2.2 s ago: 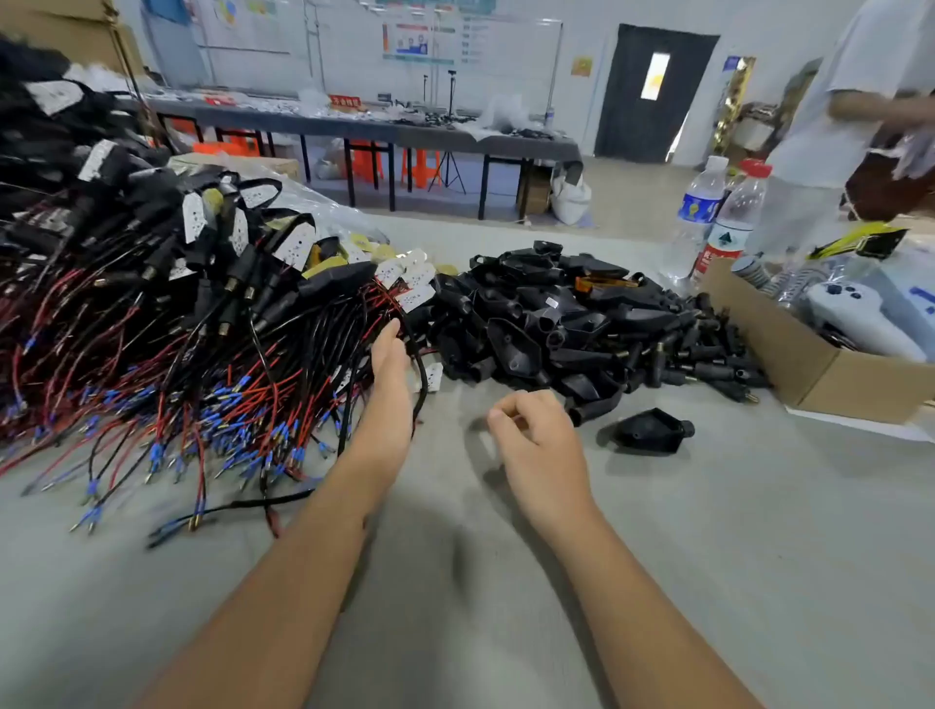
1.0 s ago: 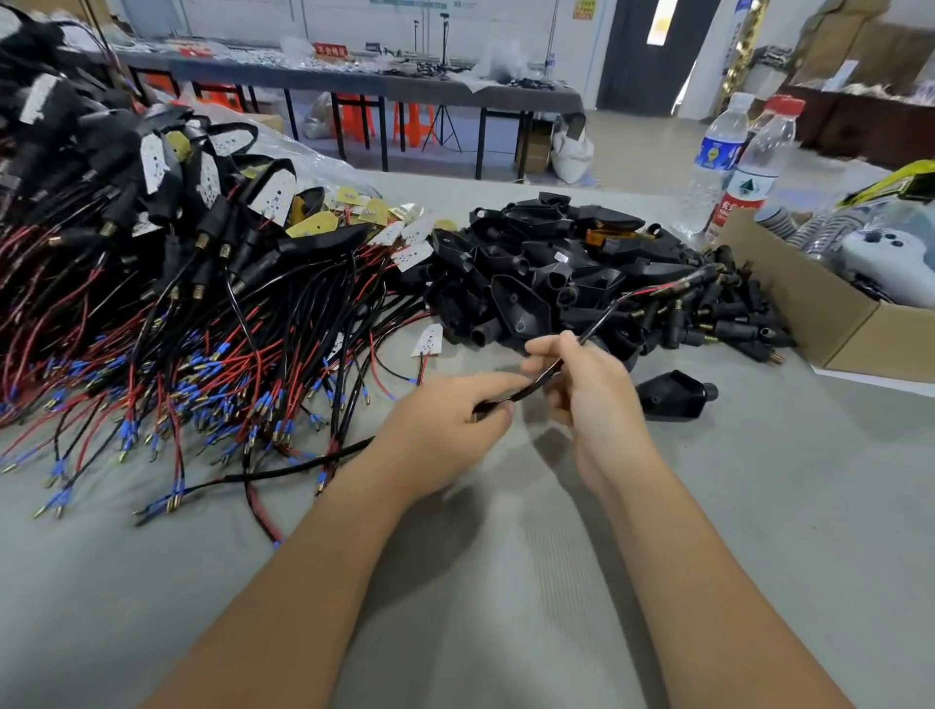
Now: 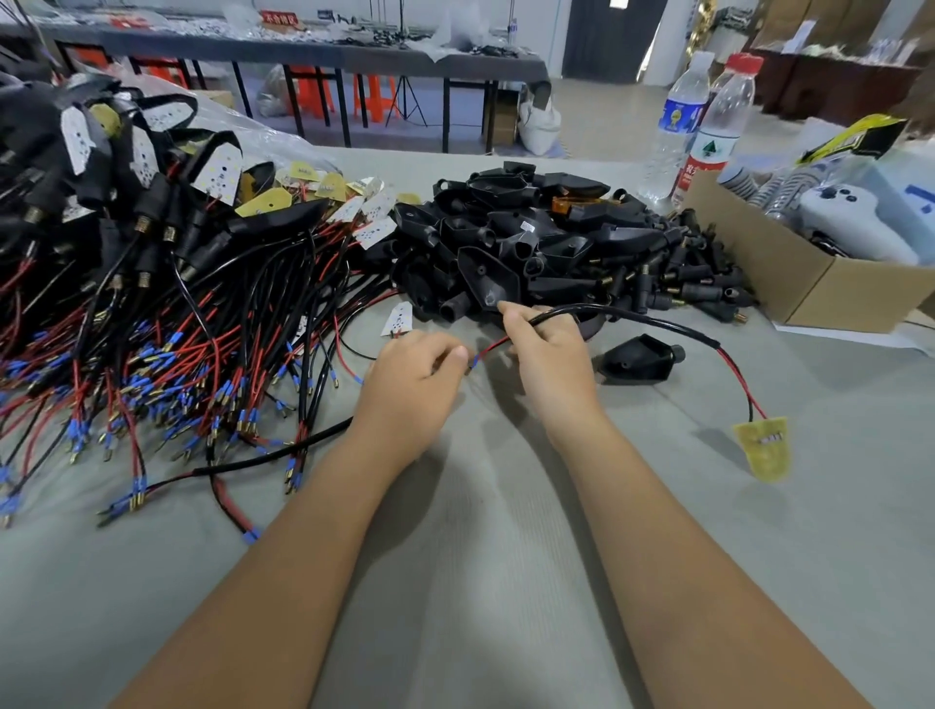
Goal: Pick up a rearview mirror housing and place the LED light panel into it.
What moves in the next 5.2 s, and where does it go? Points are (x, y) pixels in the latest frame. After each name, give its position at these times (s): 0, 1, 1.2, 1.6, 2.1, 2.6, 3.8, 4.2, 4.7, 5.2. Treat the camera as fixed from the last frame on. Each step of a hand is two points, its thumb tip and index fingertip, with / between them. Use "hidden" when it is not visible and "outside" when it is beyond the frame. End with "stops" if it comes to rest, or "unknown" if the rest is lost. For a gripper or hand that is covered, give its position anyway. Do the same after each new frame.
LED light panel with cable: (764, 446) (746, 446) (743, 441) (734, 450) (742, 442) (743, 444) (739, 444) (740, 470) (644, 401) (685, 317)
black mirror housing: (486, 278) (465, 277) (459, 275) (428, 286) (432, 302) (462, 301) (481, 317) (494, 310) (455, 308) (474, 319)
left hand: (454, 344)/(469, 357) (456, 353)/(466, 345) (477, 352)/(437, 302) (421, 307)/(425, 284) (399, 302)/(407, 307) (424, 330)/(432, 309) (441, 342)/(454, 339) (457, 339)/(458, 338) (395, 309)/(415, 334) (449, 339)/(441, 317)
right hand: (507, 309)/(491, 302) (484, 291)/(478, 327) (478, 295)/(469, 325) (435, 339)/(422, 340) (468, 320)/(456, 320) (473, 319)/(461, 318) (521, 294)/(488, 314) (483, 302)/(472, 334) (519, 287)/(498, 300) (486, 297)/(477, 340)

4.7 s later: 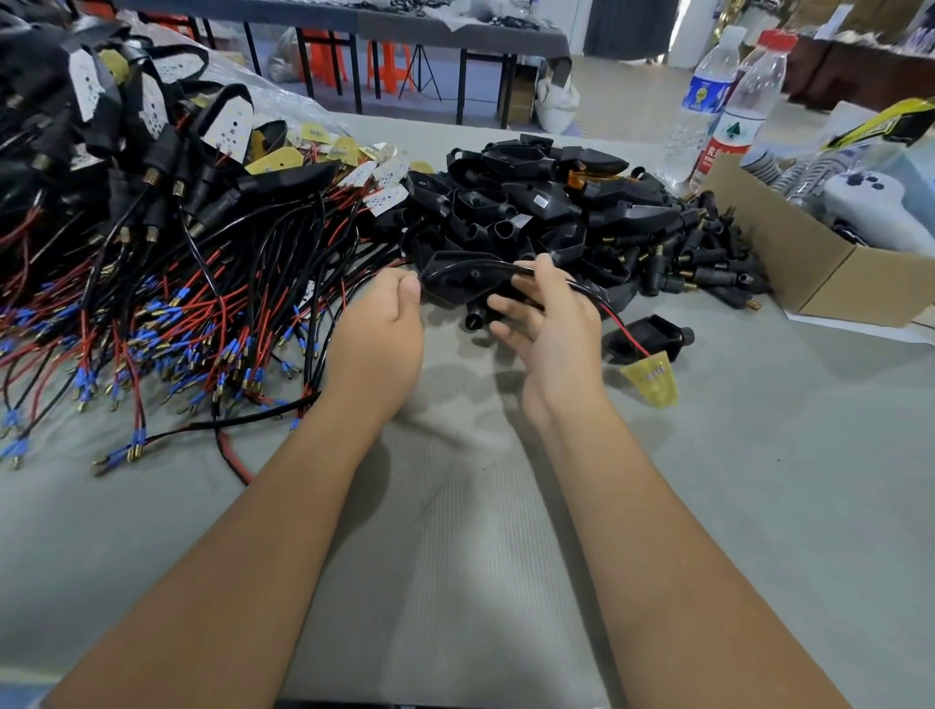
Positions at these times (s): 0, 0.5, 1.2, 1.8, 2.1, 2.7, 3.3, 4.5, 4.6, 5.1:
LED light panel with cable: (652, 379) (700, 295) (624, 272) (544, 248) (547, 265) (539, 274) (520, 282) (601, 281) (591, 268) (440, 384)
black mirror housing: (466, 276) (485, 288) (488, 304) (474, 291) (474, 294) (479, 293) (511, 290) (589, 280) (581, 269) (438, 381)
left hand: (405, 274)/(423, 301) (458, 308)/(451, 286) (443, 310)/(441, 290) (418, 285)/(423, 325) (417, 289)/(425, 326) (449, 317)/(446, 303) (482, 314)/(475, 284) (463, 310)/(466, 322) (449, 291)/(446, 271) (395, 255)/(432, 240)
right hand: (532, 258)/(510, 270) (498, 267)/(485, 311) (547, 260)/(523, 266) (518, 273)/(543, 230) (542, 296)/(552, 232) (540, 275)/(537, 279) (524, 276)/(518, 284) (600, 284)/(614, 296) (590, 273)/(600, 284) (433, 381)/(452, 358)

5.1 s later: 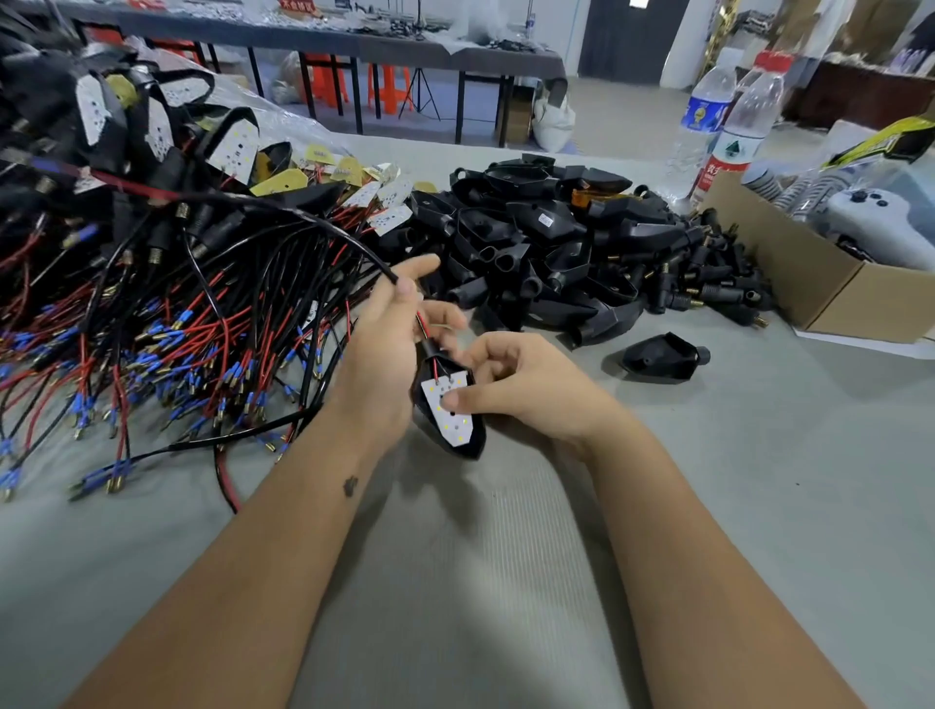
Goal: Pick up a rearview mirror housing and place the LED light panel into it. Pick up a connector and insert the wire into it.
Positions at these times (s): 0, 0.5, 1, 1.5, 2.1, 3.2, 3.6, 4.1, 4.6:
LED light panel with cable: (449, 408) (453, 453) (450, 463) (452, 456) (457, 449) (462, 458) (461, 453) (484, 551) (471, 566)
black mirror housing: (447, 405) (451, 455) (450, 462) (453, 455) (457, 449) (462, 458) (463, 451) (479, 537) (465, 552)
black cylindrical connector: hidden hidden hidden hidden hidden (480, 309) (513, 310) (447, 371) (511, 322)
left hand: (402, 276)/(440, 262) (461, 325)/(492, 342) (476, 338)/(496, 364) (473, 330)/(496, 347) (483, 327)/(508, 344) (488, 342)/(506, 358) (471, 309)/(509, 371) (405, 307)/(420, 287) (424, 308)/(449, 295)
right hand: (442, 405)/(461, 381) (499, 306)/(482, 337) (496, 318)/(481, 331) (718, 269)/(727, 255) (677, 279)/(683, 268) (477, 289)/(473, 312) (516, 284)/(491, 301) (437, 346)/(417, 370) (503, 298)/(517, 317)

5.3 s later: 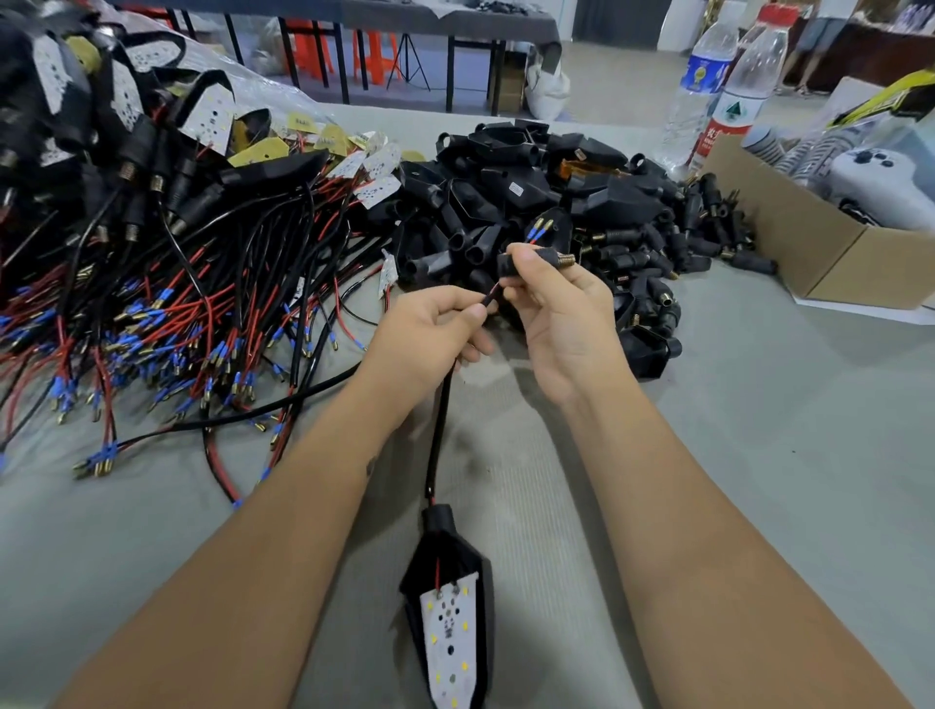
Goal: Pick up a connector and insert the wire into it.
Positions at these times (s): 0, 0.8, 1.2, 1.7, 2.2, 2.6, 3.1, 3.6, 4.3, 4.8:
LED light panel with cable: (450, 640) (443, 665) (444, 665) (444, 663) (443, 665) (444, 666) (442, 667) (444, 671) (443, 676) (446, 682)
black mirror housing: (447, 621) (440, 648) (441, 647) (441, 645) (440, 649) (441, 650) (439, 649) (439, 653) (440, 656) (444, 661)
black cylindrical connector: (532, 262) (493, 281) (501, 278) (539, 266) (546, 266) (545, 269) (536, 270) (527, 278) (518, 280) (489, 296)
left hand: (475, 306)/(496, 305) (442, 317)/(472, 292) (447, 285)/(458, 293) (448, 286)/(448, 279) (460, 293)/(459, 290) (452, 291)/(450, 284) (457, 304)/(455, 295) (467, 307)/(474, 310) (466, 295)/(472, 302) (430, 299)/(442, 292)
right hand: (514, 257)/(513, 255) (472, 286)/(465, 284) (482, 281)/(472, 279) (543, 238)/(517, 254) (549, 238)/(521, 257) (544, 241)/(522, 258) (533, 244)/(516, 259) (519, 252)/(508, 268) (509, 255)/(493, 275) (467, 283)/(463, 292)

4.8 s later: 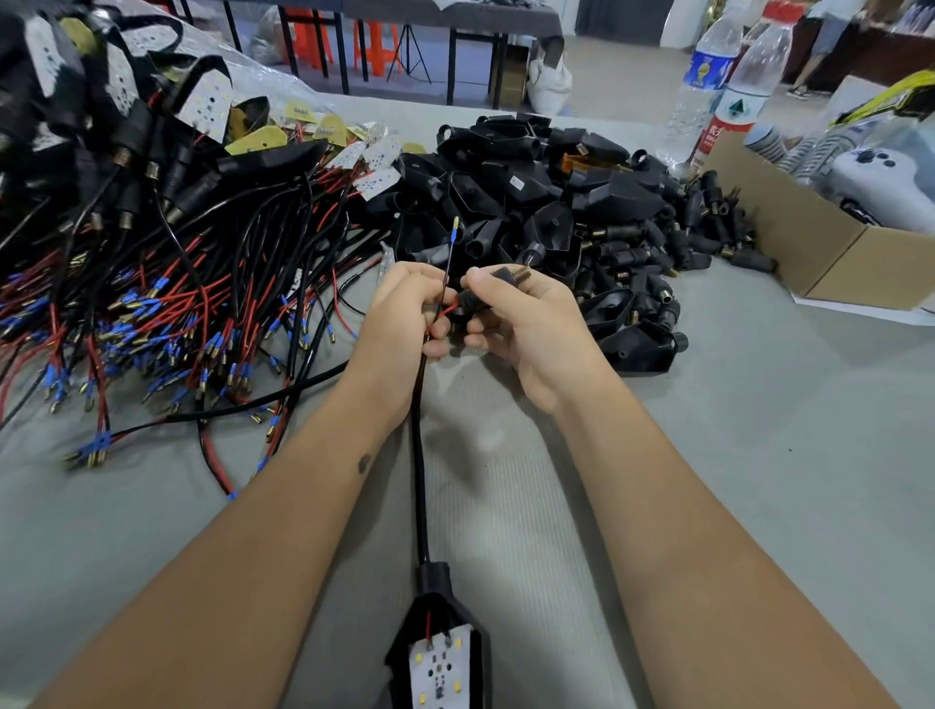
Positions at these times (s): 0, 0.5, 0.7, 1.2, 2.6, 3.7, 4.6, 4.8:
LED light panel with cable: (440, 674) (440, 673) (440, 672) (436, 674) (440, 649) (448, 659) stops
black mirror housing: (438, 653) (439, 654) (439, 651) (434, 654) (441, 637) stops
black cylindrical connector: (488, 289) (473, 291) (485, 295) (492, 298) (509, 283) (495, 280) stops
left hand: (428, 292)/(441, 284) (435, 278)/(452, 271) (428, 276)/(452, 275) (444, 277)/(461, 262) (461, 299)/(478, 302) (443, 279)/(456, 273) (457, 291)/(464, 281) (448, 281)/(452, 277)
right hand: (466, 276)/(463, 285) (504, 248)/(450, 270) (516, 252)/(468, 274) (521, 257)/(480, 284) (548, 243)/(504, 266) (535, 247)/(486, 268) (536, 246)/(489, 268) (540, 243)/(492, 263)

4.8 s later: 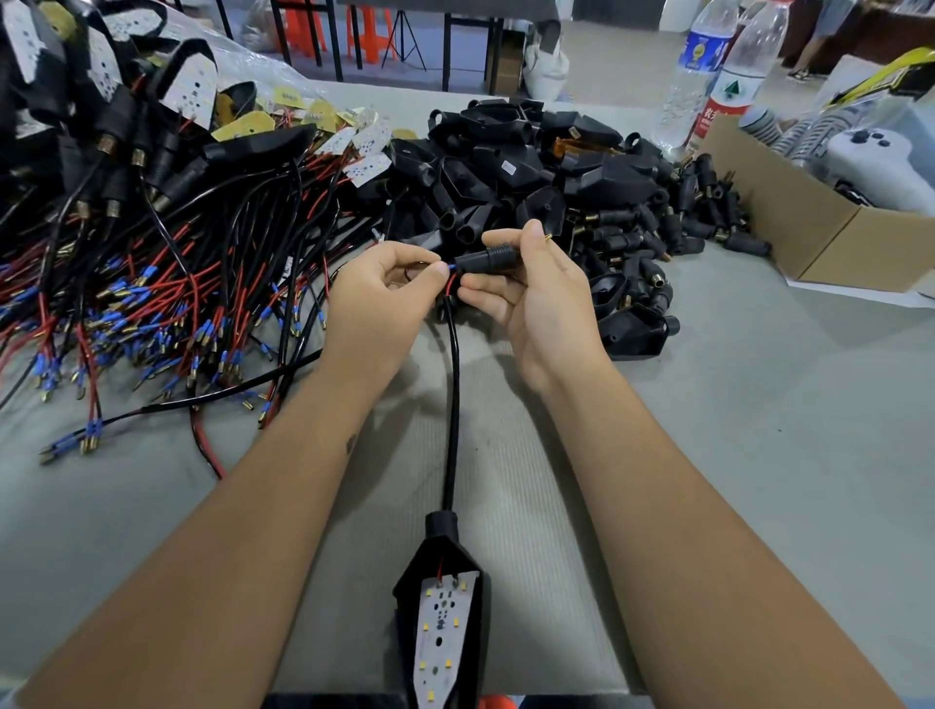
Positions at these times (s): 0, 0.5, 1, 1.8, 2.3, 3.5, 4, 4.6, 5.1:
left hand: (438, 266)/(443, 262) (434, 256)/(457, 272) (433, 268)/(444, 283) (444, 267)/(456, 285) (441, 272)/(451, 278) (447, 259)/(462, 293) (452, 281)/(447, 278) (457, 284)/(469, 302) (461, 302)/(467, 295)
right hand: (530, 226)/(482, 247) (531, 227)/(481, 244) (520, 230)/(470, 245) (519, 232)/(472, 244) (480, 244)/(485, 256) (487, 235)/(473, 248) (481, 245)/(479, 255) (491, 243)/(491, 265) (492, 241)/(490, 270)

